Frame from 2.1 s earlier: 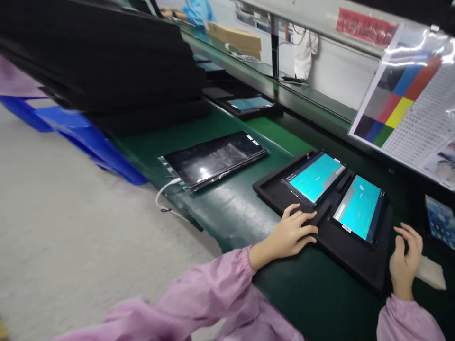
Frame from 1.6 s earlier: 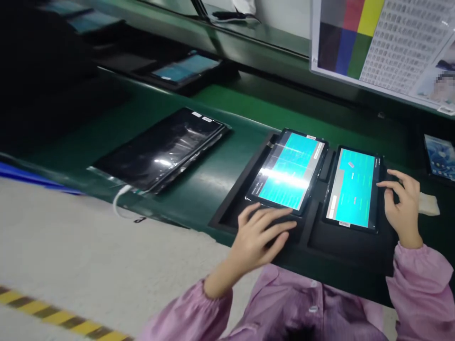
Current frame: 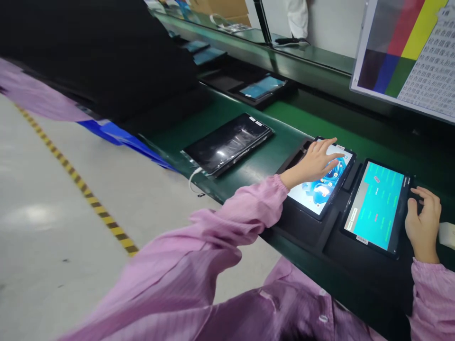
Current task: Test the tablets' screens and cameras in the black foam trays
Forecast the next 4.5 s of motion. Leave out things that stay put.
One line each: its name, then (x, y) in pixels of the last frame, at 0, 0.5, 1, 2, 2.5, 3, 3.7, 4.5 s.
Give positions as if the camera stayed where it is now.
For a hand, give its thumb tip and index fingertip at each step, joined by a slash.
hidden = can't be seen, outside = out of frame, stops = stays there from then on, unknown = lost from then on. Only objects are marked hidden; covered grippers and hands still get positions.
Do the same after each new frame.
black tablet: (322, 179) (322, 179) (322, 179) (322, 179) (318, 173) (316, 170) (404, 147) (407, 153)
left hand: (338, 162)/(342, 158) (317, 136)/(320, 136) (323, 140)/(326, 136) (317, 136)/(320, 142) (313, 132)/(319, 134) (308, 127)/(311, 125) (336, 162)/(343, 178) (339, 169)/(347, 177)
right hand: (412, 201)/(410, 192) (410, 204)/(411, 194) (411, 202)/(411, 192) (412, 202)/(415, 192) (353, 186)/(360, 174) (341, 180)/(336, 174) (423, 192)/outside (431, 195)/outside

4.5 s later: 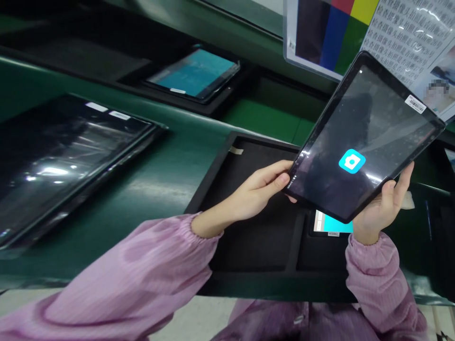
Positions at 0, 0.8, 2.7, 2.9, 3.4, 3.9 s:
black tablet: (363, 140) (360, 141) (360, 143) (363, 140) (340, 112) (336, 139)
left hand: (296, 175)/(308, 178) (293, 176)/(306, 175) (307, 205)/(295, 164) (309, 210)/(297, 166) (303, 211)/(277, 151) (303, 211)/(276, 147)
right hand: (390, 181)/(410, 155) (388, 181)/(390, 158) (344, 189)/(382, 167) (353, 187)/(384, 163) (347, 178)/(418, 135) (353, 180)/(431, 139)

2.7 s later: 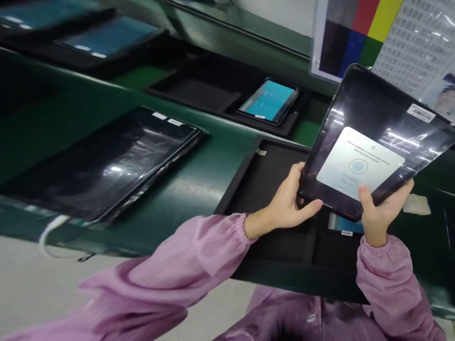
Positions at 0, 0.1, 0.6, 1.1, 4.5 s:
black tablet: (373, 145) (376, 142) (350, 116) (347, 141) (348, 137)
left hand: (323, 201)/(312, 164) (324, 206)/(315, 165) (320, 205)/(299, 151) (321, 204)/(299, 147) (324, 223)/(302, 138)
right hand: (358, 187)/(395, 167) (367, 185)/(397, 164) (362, 173)/(429, 135) (368, 175)/(441, 139) (371, 198)/(425, 134)

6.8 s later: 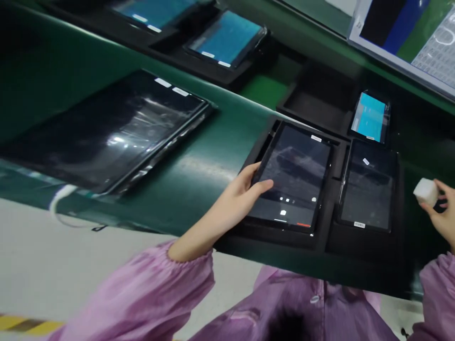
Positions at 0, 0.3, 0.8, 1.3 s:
small white block: (426, 192) (345, 182) (332, 181) (331, 181)
left hand: (275, 181)/(271, 162) (284, 203)/(258, 155) (287, 209)/(265, 157) (283, 219)/(270, 159)
right hand: (421, 201)/(433, 181) (343, 195)/(345, 166) (332, 193)/(334, 169) (331, 192)/(333, 168)

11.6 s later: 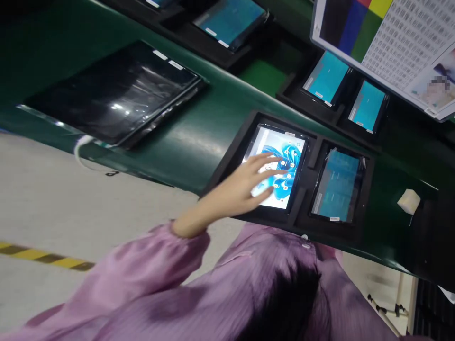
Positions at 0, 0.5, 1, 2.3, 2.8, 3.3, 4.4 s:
black foam tray: (304, 180) (304, 180) (304, 180) (302, 182) (301, 182) (300, 183) (278, 162)
black tablet: (274, 168) (274, 168) (274, 168) (270, 167) (267, 167) (264, 167) (205, 145)
black tablet: (338, 186) (338, 186) (338, 186) (336, 185) (336, 187) (337, 188) (319, 182)
left hand: (270, 184)/(284, 173) (314, 194)/(323, 188) (306, 186)/(312, 177) (228, 165)/(218, 157) unknown

